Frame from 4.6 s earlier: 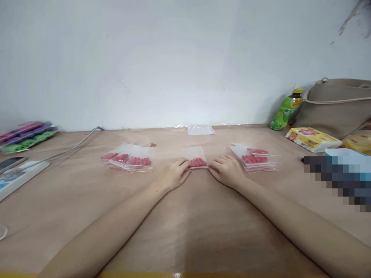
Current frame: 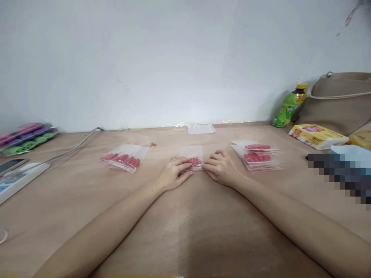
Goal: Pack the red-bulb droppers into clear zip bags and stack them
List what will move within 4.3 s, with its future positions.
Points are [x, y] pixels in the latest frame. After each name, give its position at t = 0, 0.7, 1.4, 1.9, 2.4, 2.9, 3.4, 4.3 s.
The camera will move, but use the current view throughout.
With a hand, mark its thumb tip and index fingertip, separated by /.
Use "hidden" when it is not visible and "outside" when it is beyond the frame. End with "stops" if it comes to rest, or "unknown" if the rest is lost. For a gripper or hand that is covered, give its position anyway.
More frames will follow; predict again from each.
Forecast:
clear zip bag of red droppers: [192, 158] [193, 157] [195, 156] [204, 154] [239, 144] [244, 142] stops
clear zip bag of red droppers: [134, 158] [134, 158] [134, 158] [134, 158] [158, 158] [183, 159] [186, 159] [195, 158]
left hand: [194, 172]/[196, 166] [197, 166]/[197, 168] [181, 165]/[180, 170] [169, 157]/[168, 149] unknown
right hand: [205, 165]/[205, 169] [206, 164]/[204, 167] [209, 163]/[209, 165] [215, 157]/[210, 156] [250, 142]/[246, 143] [207, 167]/[204, 164] [202, 178]/[196, 171] [207, 170]/[204, 170]

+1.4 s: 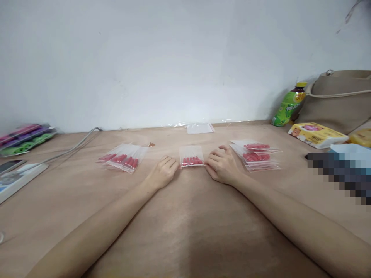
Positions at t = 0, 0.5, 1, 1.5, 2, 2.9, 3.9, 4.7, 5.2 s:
clear zip bag of red droppers: [192, 156] [202, 155] [238, 143] [241, 142] stops
clear zip bag of red droppers: [133, 158] [133, 158] [157, 158] [181, 159] [185, 159] [193, 158] [191, 156] [194, 157] [215, 142]
left hand: [180, 165]/[178, 170] [167, 157]/[166, 149] unknown
right hand: [207, 163]/[207, 165] [214, 157]/[208, 155] [249, 141]/[244, 142] [205, 167]/[203, 164] [201, 178]/[194, 171] [206, 170]/[202, 170] [204, 166]/[204, 168] [207, 166]/[205, 162] [228, 148]/[219, 143]

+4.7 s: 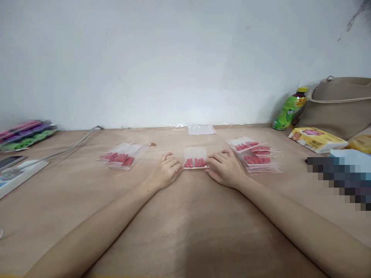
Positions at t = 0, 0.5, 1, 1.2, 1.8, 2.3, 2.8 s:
clear zip bag of red droppers: [195, 158] [216, 144] [233, 152] [232, 153] [235, 152] stops
clear zip bag of red droppers: [126, 156] [126, 156] [133, 153] [146, 154] [175, 159] [178, 159] [195, 159]
clear zip bag of red droppers: hidden hidden hidden [135, 153] [157, 155] [144, 161] [144, 161]
clear zip bag of red droppers: hidden hidden hidden [121, 158] [142, 157] [127, 161] [127, 161]
left hand: [183, 167]/[181, 171] [153, 154]/[148, 146] [146, 155]/[134, 155] [155, 157]/[143, 156] [169, 161]/[167, 159] [184, 173]/[183, 158] [186, 171]/[190, 171]
right hand: [208, 168]/[206, 164] [230, 150]/[220, 144] [243, 153]/[240, 152] [222, 152]/[222, 153] [201, 177]/[197, 175] [202, 175]/[199, 171] [210, 174]/[203, 167]

